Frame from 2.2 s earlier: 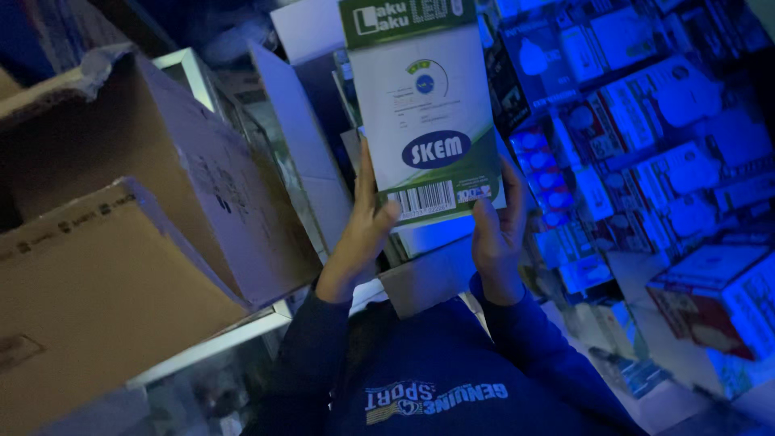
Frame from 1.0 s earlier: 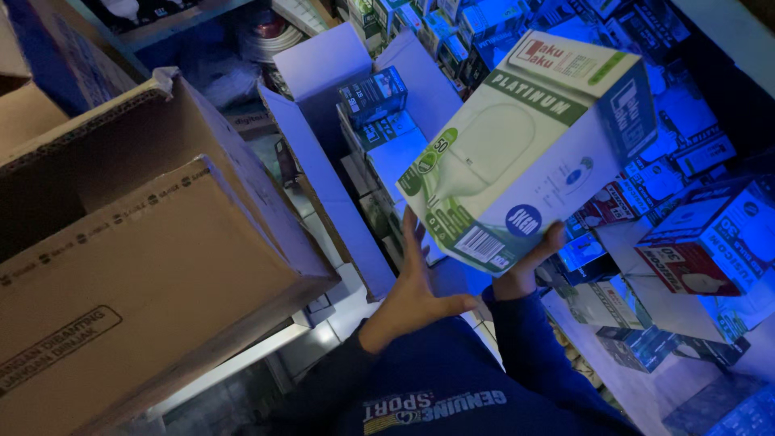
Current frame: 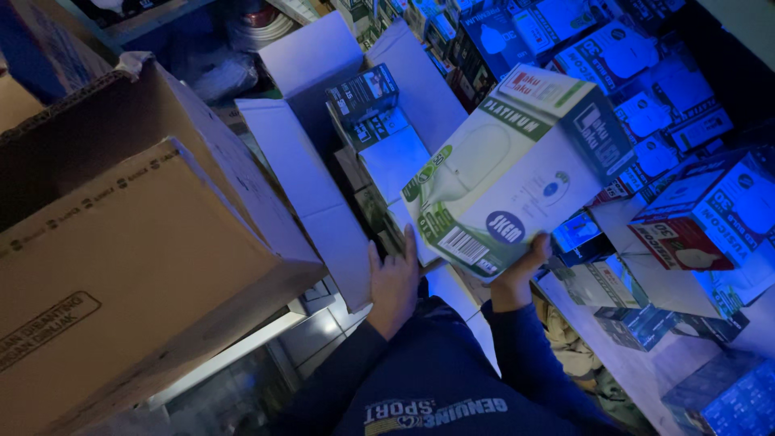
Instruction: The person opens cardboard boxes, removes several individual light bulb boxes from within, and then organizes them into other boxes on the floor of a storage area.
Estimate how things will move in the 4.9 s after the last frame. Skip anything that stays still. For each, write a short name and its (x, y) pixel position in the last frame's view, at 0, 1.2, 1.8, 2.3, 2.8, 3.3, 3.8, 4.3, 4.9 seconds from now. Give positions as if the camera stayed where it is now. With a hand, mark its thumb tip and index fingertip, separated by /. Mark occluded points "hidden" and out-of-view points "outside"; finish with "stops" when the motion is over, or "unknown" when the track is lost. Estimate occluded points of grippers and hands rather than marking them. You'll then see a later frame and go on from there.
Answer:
green and white Laku LED bulb box: (518, 172) (503, 197) (537, 202) (527, 210) (535, 225) (537, 232) (527, 232) stops
open cardboard carton with white inner flaps: (363, 163) (377, 143) (380, 145) (384, 149) (386, 169) (379, 178) (373, 167) (388, 176) (387, 177)
left hand: (411, 268)/(405, 226) (430, 241)/(373, 195) (432, 237)/(379, 193) (447, 266)/(422, 237) (441, 275)/(424, 247) (406, 262)/(406, 262) (394, 253)/(392, 251) (421, 270)/(401, 239) (421, 262)/(413, 232)
right hand: (548, 236)/(532, 204) (476, 269)/(545, 216) (483, 272)/(579, 193) (485, 272)/(579, 211) (503, 288)/(597, 230) (501, 289)/(590, 231) (493, 291)/(579, 231) (497, 294)/(581, 236) (489, 290)/(578, 233)

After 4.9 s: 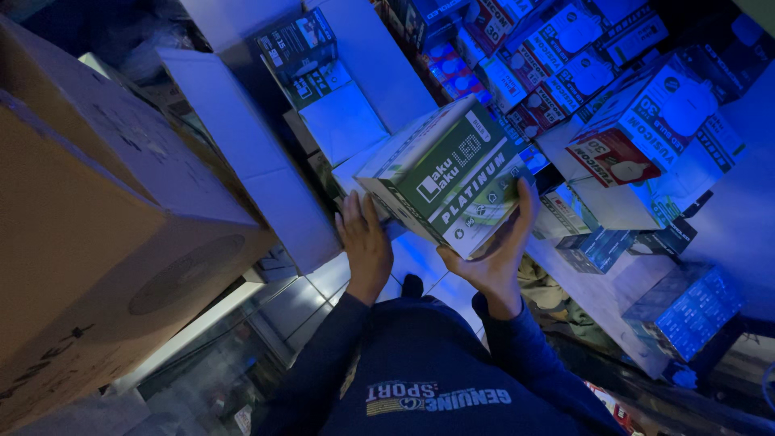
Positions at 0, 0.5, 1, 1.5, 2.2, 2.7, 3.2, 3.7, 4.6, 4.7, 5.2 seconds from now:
green and white Laku LED bulb box: (446, 178) (400, 151) (383, 155) (335, 111) (340, 79) (340, 79) (340, 79) (351, 53) (340, 29) (344, 29) (340, 60)
open cardboard carton with white inner flaps: (317, 136) (290, 143) (294, 132) (306, 127) (310, 102) (323, 92) (315, 75) (300, 62) (300, 50) (304, 49) (302, 41)
left hand: (380, 227)/(367, 196) (380, 223)/(367, 195) (377, 219)/(361, 195) (374, 214)/(347, 187) (380, 228)/(358, 199) (346, 223)/(319, 220) (350, 191)/(325, 171) (357, 176)/(328, 149) (357, 141)/(308, 112) (355, 142)/(308, 115) (374, 144)/(341, 113)
right hand: (439, 248)/(524, 181) (414, 244)/(504, 179) (403, 233)/(482, 160) (359, 195)/(433, 133) (414, 92)/(410, 80) (410, 85)/(420, 78) (404, 80)/(400, 73) (419, 35)/(399, 32) (399, 26)/outside (403, 29)/outside (421, 31)/(407, 8)

